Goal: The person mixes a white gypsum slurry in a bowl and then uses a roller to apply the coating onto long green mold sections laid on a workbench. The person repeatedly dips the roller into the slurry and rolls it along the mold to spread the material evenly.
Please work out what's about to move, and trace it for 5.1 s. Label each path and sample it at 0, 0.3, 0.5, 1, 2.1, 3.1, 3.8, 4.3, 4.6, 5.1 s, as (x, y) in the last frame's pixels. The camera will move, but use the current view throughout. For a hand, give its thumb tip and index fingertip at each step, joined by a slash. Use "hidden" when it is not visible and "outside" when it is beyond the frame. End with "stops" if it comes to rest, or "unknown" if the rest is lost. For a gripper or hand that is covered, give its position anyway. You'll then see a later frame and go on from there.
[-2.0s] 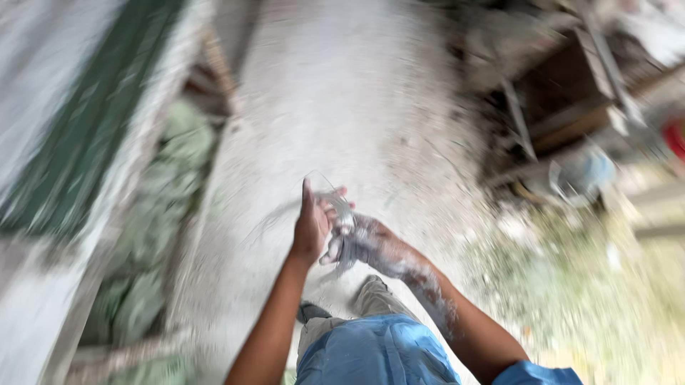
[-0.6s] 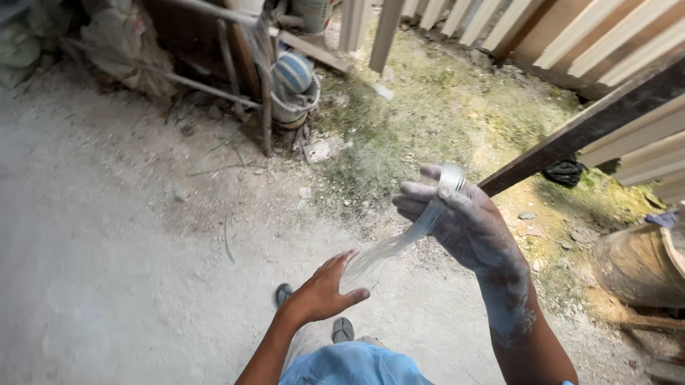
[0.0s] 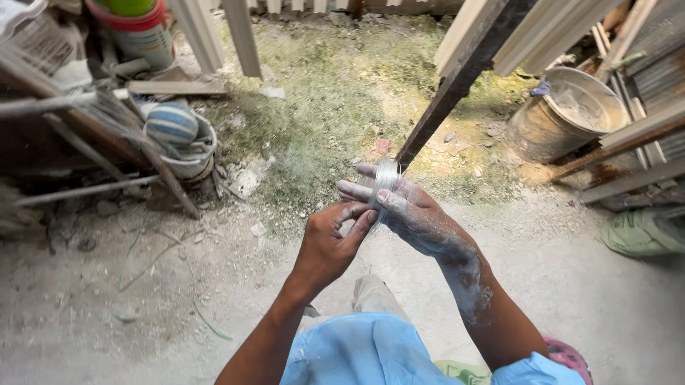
bundle of white fiberglass strands: (383, 184) (440, 164) (464, 156) (459, 160) (412, 192) (453, 197) (465, 213) (455, 176) (553, 156) (441, 185)
bundle of white fiberglass strands: hidden hidden hidden hidden (279, 211) (52, 221) (130, 249) (193, 184) (285, 174) (514, 11)
left hand: (373, 216)/(374, 211) (426, 190)/(424, 185) (449, 178)/(447, 175) (448, 178)/(444, 178) (267, 210)/(269, 219) (119, 219)/(122, 220) (150, 214)/(152, 215) (266, 179)/(270, 186) (297, 113)/(289, 123) outside
right hand: (382, 194)/(359, 170) (438, 174)/(414, 149) (461, 163)/(438, 140) (453, 176)/(439, 151) (429, 191)/(432, 195) (473, 164)/(467, 175) (499, 183)/(491, 193) (463, 182)/(458, 193) (591, 133)/(585, 135) (443, 181)/(435, 187)

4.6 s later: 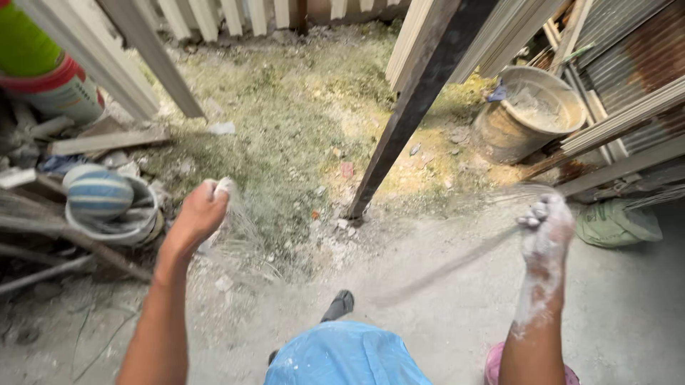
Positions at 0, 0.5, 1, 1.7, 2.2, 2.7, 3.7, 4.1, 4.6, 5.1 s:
bundle of white fiberglass strands: (514, 219) (389, 258) (402, 256) (413, 248) (424, 241) (328, 94) (396, 50) (420, 17) (373, 71) (390, 85)
bundle of white fiberglass strands: (241, 225) (479, 44) (453, 7) (444, 25) (437, 40) stops
left hand: (227, 188)/(222, 194) outside outside unknown
right hand: (552, 196)/(546, 199) (398, 247)/(390, 254) (436, 256)/(427, 258) (505, 294)/(504, 293) (445, 230)/(435, 233) (381, 234)/(362, 235) (388, 268)/(379, 259) (384, 262)/(374, 255) (370, 268)/(363, 262) (352, 277)/(346, 272)

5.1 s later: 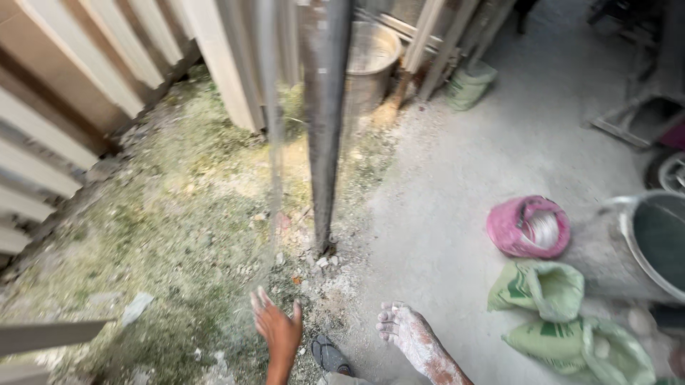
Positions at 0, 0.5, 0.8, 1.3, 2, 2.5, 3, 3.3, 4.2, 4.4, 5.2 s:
left hand: (299, 300)/(260, 288) (415, 312)/(414, 282) (466, 364)/(469, 343) outside outside outside outside outside outside outside outside
right hand: (397, 309)/(386, 306) (487, 363)/(475, 343) outside outside outside outside outside outside outside outside outside

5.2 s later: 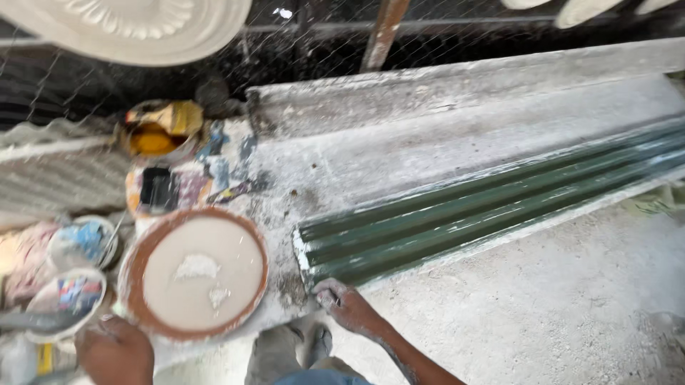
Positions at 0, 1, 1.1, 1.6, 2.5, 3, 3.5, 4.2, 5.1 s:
orange mixing bowl of gypsum slurry: (196, 274) (203, 286) stops
left hand: (113, 316)/(107, 318) (152, 316)/(142, 312) (152, 317)/(143, 311) (146, 318)/(137, 309) (145, 319)/(138, 310) stops
right hand: (323, 297)/(314, 289) (216, 268)/(216, 253) (212, 259)/(212, 249) (221, 267)/(224, 264) (231, 294)/(234, 291) (251, 299)/(255, 297) (244, 287)/(248, 285) (244, 292)/(249, 288) (242, 292)/(246, 286)

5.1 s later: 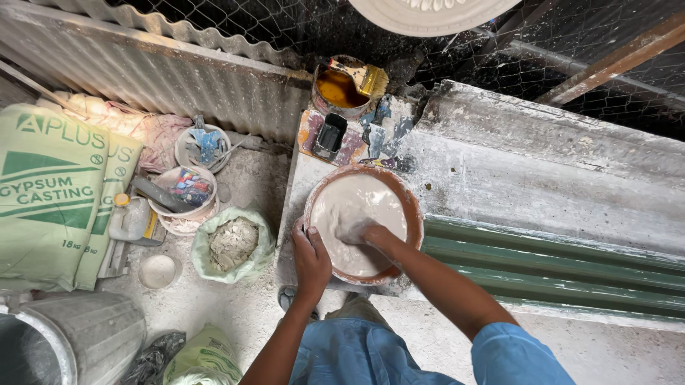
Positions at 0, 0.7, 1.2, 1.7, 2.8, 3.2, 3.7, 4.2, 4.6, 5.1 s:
left hand: (316, 230)/(303, 219) (310, 234)/(297, 223) (304, 228)/(294, 217) (306, 240)/(296, 232) stops
right hand: (345, 241)/(348, 238) (342, 247)/(344, 242) (356, 248)/(358, 241) (346, 239)/(336, 226) (336, 241)/(330, 230) (347, 256)/(342, 246) (340, 243)/(336, 232) (346, 256)/(341, 246) (353, 239)/(350, 229) (345, 251)/(342, 242)

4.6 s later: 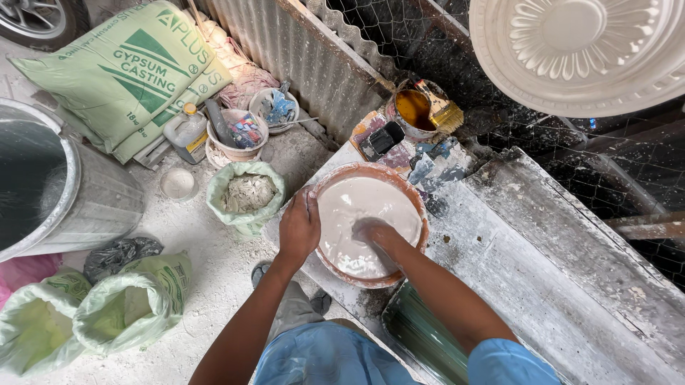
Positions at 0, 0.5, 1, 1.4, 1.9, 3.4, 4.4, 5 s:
right hand: (353, 238)/(356, 228) (340, 245)/(342, 236) (343, 250)/(345, 243) (335, 246)/(338, 239) (347, 249)/(353, 244) (346, 257)/(345, 244) (345, 256)/(339, 238) (351, 256)/(350, 248)

